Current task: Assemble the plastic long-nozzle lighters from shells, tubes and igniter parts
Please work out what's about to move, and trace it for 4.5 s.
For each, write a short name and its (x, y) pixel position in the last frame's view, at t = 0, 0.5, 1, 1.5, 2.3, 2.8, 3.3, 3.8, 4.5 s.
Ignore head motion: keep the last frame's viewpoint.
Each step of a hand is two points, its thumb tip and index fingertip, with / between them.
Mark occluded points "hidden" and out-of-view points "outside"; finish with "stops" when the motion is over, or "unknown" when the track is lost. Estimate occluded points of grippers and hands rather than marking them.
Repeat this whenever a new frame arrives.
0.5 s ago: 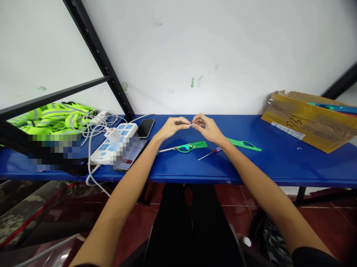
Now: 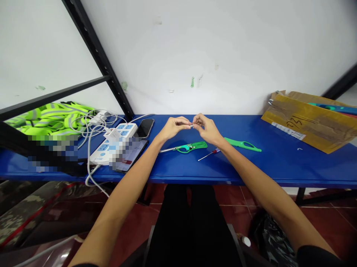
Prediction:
small clear lighter gas tank: (190, 126) (187, 121) (203, 135) (197, 143) (197, 145) (198, 145) (201, 144) (196, 140) (196, 141)
left hand: (192, 128)/(191, 125) (189, 118)/(190, 117) (190, 132)/(190, 132) (190, 145)/(188, 146) (186, 143)/(186, 147) (189, 141)/(188, 144) stops
right hand: (191, 125)/(194, 124) (194, 122)/(191, 119) (201, 138)/(200, 137) (197, 144)/(193, 143) (197, 146)/(193, 145) (197, 147)/(194, 146) (196, 146)/(195, 147) (196, 143)/(193, 142) (195, 143)/(193, 142)

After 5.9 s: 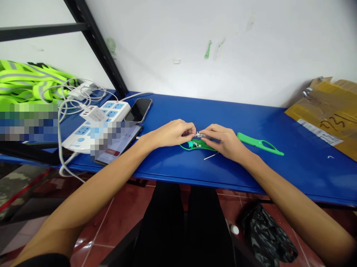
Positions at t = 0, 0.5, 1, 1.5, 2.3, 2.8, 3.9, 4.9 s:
small clear lighter gas tank: (203, 136) (203, 135) (203, 135) (206, 141) (208, 143) stops
left hand: (194, 136)/(193, 138) (194, 135)/(195, 137) (198, 135)/(197, 138) (201, 140)/(199, 145) (193, 142)/(191, 144) (190, 141)/(191, 142) (195, 154)/(198, 146) (179, 143)/(182, 144)
right hand: (203, 139)/(196, 137) (202, 138)/(197, 135) (203, 137)/(197, 135) (205, 143)/(201, 143) (207, 146)/(203, 146) (206, 147)/(202, 146) (209, 146)/(204, 145) (214, 144)/(206, 143)

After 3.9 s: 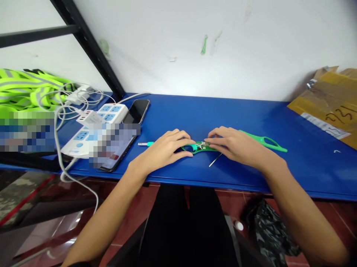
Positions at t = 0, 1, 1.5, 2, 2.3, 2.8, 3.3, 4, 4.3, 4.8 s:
small clear lighter gas tank: (208, 145) (207, 142) (207, 142) (211, 139) stops
left hand: (194, 154)/(198, 146) (178, 143)/(181, 144) (175, 143)/(178, 142) (176, 143)/(179, 143) (177, 143)/(180, 144) (177, 142)/(182, 142) stops
right hand: (209, 145)/(203, 145) (213, 143)/(205, 142) (213, 144)/(205, 142) (181, 147)/(177, 143) (183, 147)/(179, 145) (183, 148)/(179, 143) (182, 148)/(178, 143) (181, 149)/(175, 146) (180, 151)/(177, 146) (177, 155)/(182, 145)

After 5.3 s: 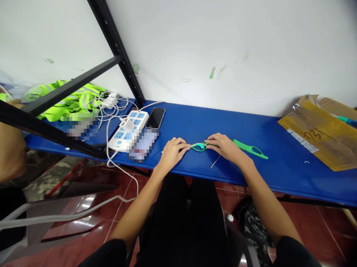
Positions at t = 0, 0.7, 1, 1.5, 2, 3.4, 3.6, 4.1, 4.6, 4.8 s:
right hand: (206, 146)/(202, 143) (205, 149)/(202, 145) (208, 149)/(202, 148) (201, 149)/(195, 144) (197, 150)/(193, 146) (197, 152)/(193, 147) (197, 151)/(194, 146) stops

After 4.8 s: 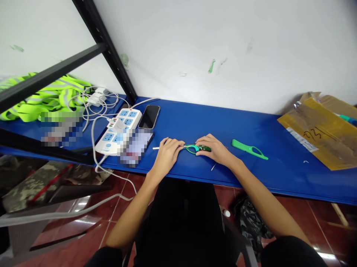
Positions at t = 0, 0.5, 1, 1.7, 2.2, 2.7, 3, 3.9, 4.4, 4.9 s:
small clear lighter gas tank: (205, 148) (205, 148) (205, 149) (204, 149) (208, 145) (208, 145) (207, 145) (208, 143) (211, 143) (208, 145)
right hand: (195, 154)/(194, 149) (195, 154)/(194, 149) (195, 154)/(194, 150) (195, 153)/(194, 149) (185, 150)/(187, 145) (184, 151)/(183, 146) (183, 153)/(182, 147) (181, 154)/(182, 143) (183, 152)/(183, 144) (200, 146)/(198, 136)

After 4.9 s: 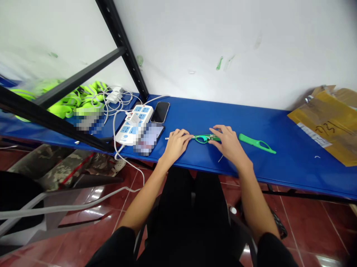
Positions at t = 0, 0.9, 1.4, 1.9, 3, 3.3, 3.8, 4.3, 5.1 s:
right hand: (207, 139)/(205, 130) (206, 142)/(201, 139) (206, 142)/(201, 139) (207, 141)/(202, 138) (200, 141)/(196, 138) (199, 142)/(193, 139) (197, 143)/(191, 140) (197, 137)/(195, 139) (196, 139)/(196, 142)

